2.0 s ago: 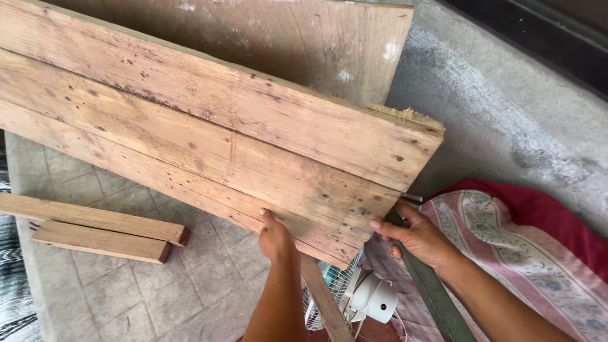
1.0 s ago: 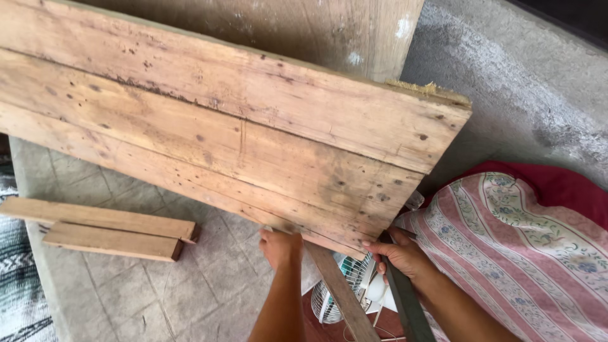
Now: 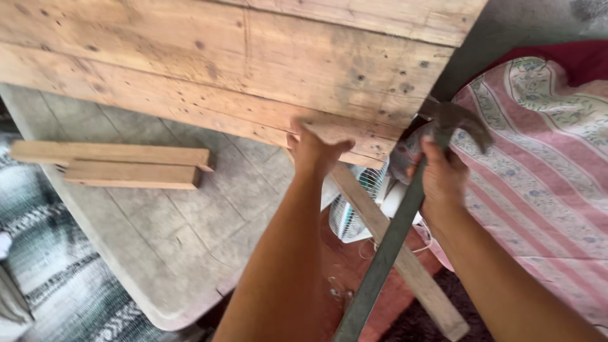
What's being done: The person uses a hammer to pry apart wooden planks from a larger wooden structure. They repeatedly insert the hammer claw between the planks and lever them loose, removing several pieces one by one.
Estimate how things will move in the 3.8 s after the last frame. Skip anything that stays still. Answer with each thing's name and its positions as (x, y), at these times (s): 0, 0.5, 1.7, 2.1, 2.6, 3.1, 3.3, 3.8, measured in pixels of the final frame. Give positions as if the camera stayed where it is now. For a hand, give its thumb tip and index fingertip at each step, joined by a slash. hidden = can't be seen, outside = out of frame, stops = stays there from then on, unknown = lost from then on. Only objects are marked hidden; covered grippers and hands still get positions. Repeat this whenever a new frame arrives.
claw hammer with long metal handle: (404, 217) (374, 203) (358, 164) (360, 165) (367, 166) (372, 163) (374, 162) (358, 161)
wooden panel of three planks: (233, 62) (152, 17) (152, 17) (152, 17) (152, 17) (130, 26) (138, 31) (142, 50)
thick wooden batten: hidden (298, 151) (302, 165) (300, 166) (297, 169) (290, 167) stops
left hand: (353, 145)/(294, 118) (324, 169)/(277, 147) (331, 182)/(273, 164) (326, 169)/(266, 163) (318, 172)/(288, 170) (317, 171)/(276, 166) (313, 169)/(247, 160) (299, 177)/(248, 149)
right hand: (427, 141)/(429, 148) (370, 177)/(382, 177) (339, 159)/(359, 140) (340, 163)/(358, 151) (339, 164)/(361, 157) (346, 148)/(371, 132) (348, 146)/(372, 130) (336, 146)/(358, 139)

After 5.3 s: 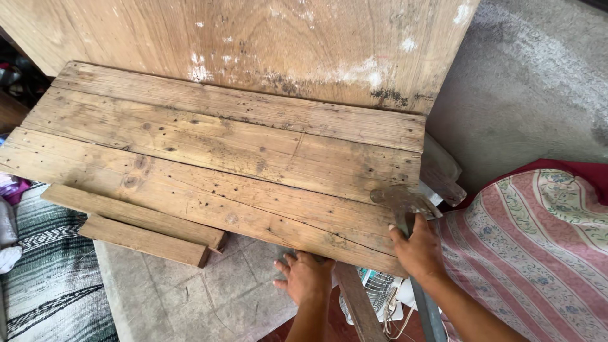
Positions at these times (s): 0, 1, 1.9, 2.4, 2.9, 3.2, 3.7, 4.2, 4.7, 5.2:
claw hammer with long metal handle: (418, 264) (414, 260) (372, 266) (373, 266) (360, 258) (373, 268) (394, 269) (371, 248) (370, 248) (356, 205)
thick wooden batten: (309, 257) (293, 270) (312, 278) (323, 285) (320, 297) stops
left hand: (338, 260)/(294, 251) (305, 295)/(293, 291) (324, 288)/(306, 301) (322, 282)/(312, 302) (314, 226)/(321, 262) (331, 231)/(337, 252) (295, 266)/(294, 279) (282, 250)/(262, 250) (264, 255)/(243, 261) (247, 292)/(205, 249)
right hand: (393, 229)/(412, 217) (391, 232)/(402, 218) (339, 258)/(345, 236) (341, 275)/(353, 256) (363, 275)/(360, 260) (372, 290)/(369, 256) (338, 267)/(355, 254) (331, 250)/(351, 237) (319, 253)/(340, 241) (298, 254)/(298, 235)

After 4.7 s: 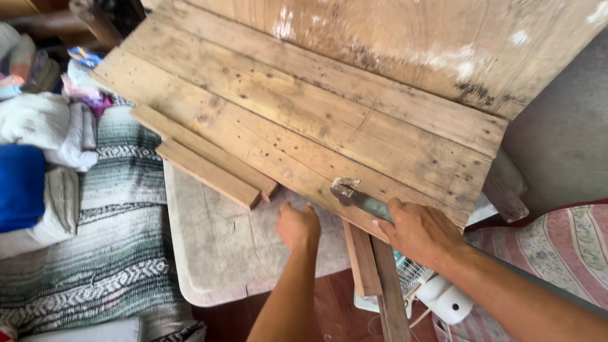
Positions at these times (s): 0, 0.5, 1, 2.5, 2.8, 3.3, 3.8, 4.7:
claw hammer with long metal handle: (427, 231) (426, 187) (405, 182) (392, 178) (384, 170) (389, 170) (404, 165) (351, 134)
longer wooden strip: (205, 150) (205, 150) (205, 150) (205, 150) (197, 153) (199, 153) (206, 158) (198, 161)
shorter wooden strip: (208, 174) (208, 174) (208, 174) (207, 179) (206, 176) (209, 176) (214, 184) (202, 186)
left hand: (311, 210)/(289, 209) (288, 237)/(262, 187) (285, 233)/(264, 181) (274, 242)/(272, 190) (275, 243)/(272, 193) (275, 241)/(274, 188) (260, 217)/(266, 172) (252, 233)/(251, 188)
right hand: (375, 220)/(397, 216) (352, 216)/(356, 199) (344, 203)/(344, 191) (331, 203)/(332, 194) (322, 199)/(325, 183) (327, 191)/(336, 179) (321, 189)/(330, 175) (267, 176)/(276, 163)

